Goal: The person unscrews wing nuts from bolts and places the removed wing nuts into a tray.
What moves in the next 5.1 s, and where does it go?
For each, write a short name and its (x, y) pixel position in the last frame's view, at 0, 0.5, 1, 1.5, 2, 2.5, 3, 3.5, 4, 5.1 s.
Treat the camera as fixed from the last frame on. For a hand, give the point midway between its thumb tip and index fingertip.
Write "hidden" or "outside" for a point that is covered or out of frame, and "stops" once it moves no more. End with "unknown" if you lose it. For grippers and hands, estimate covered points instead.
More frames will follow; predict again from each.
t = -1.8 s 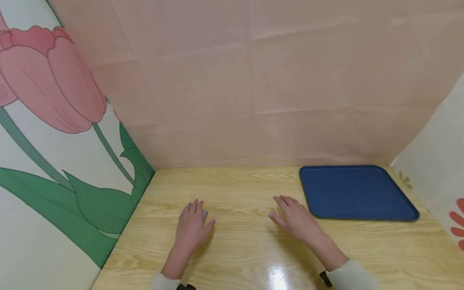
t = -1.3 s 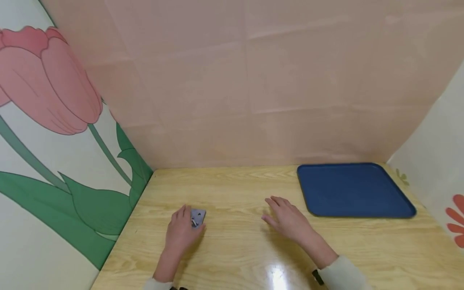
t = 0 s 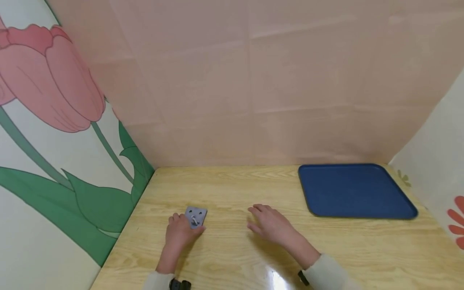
gray metal plate with bolt: (195, 217) (198, 218) (209, 214) (221, 219) (230, 223) (239, 215) (243, 212) (246, 217) (246, 222) (248, 227)
silver wing nut: (196, 222) (197, 221) (207, 219) (219, 222) (227, 226) (236, 218) (240, 215) (244, 219) (247, 223) (252, 230)
left hand: (201, 226) (203, 226) (214, 219) (227, 221) (237, 222) (239, 208) (245, 208) (250, 210) (253, 213) (259, 219)
right hand: (257, 217) (249, 221) (242, 217) (241, 215) (247, 217) (260, 212) (263, 210) (267, 214) (266, 211) (262, 230)

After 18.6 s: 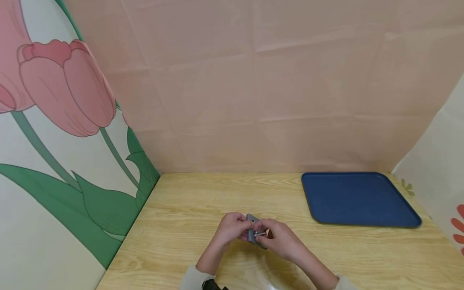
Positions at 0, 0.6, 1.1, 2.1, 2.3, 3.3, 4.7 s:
right hand: (263, 236) (262, 229) (265, 231) (266, 235) (265, 232) (269, 230) (269, 226)

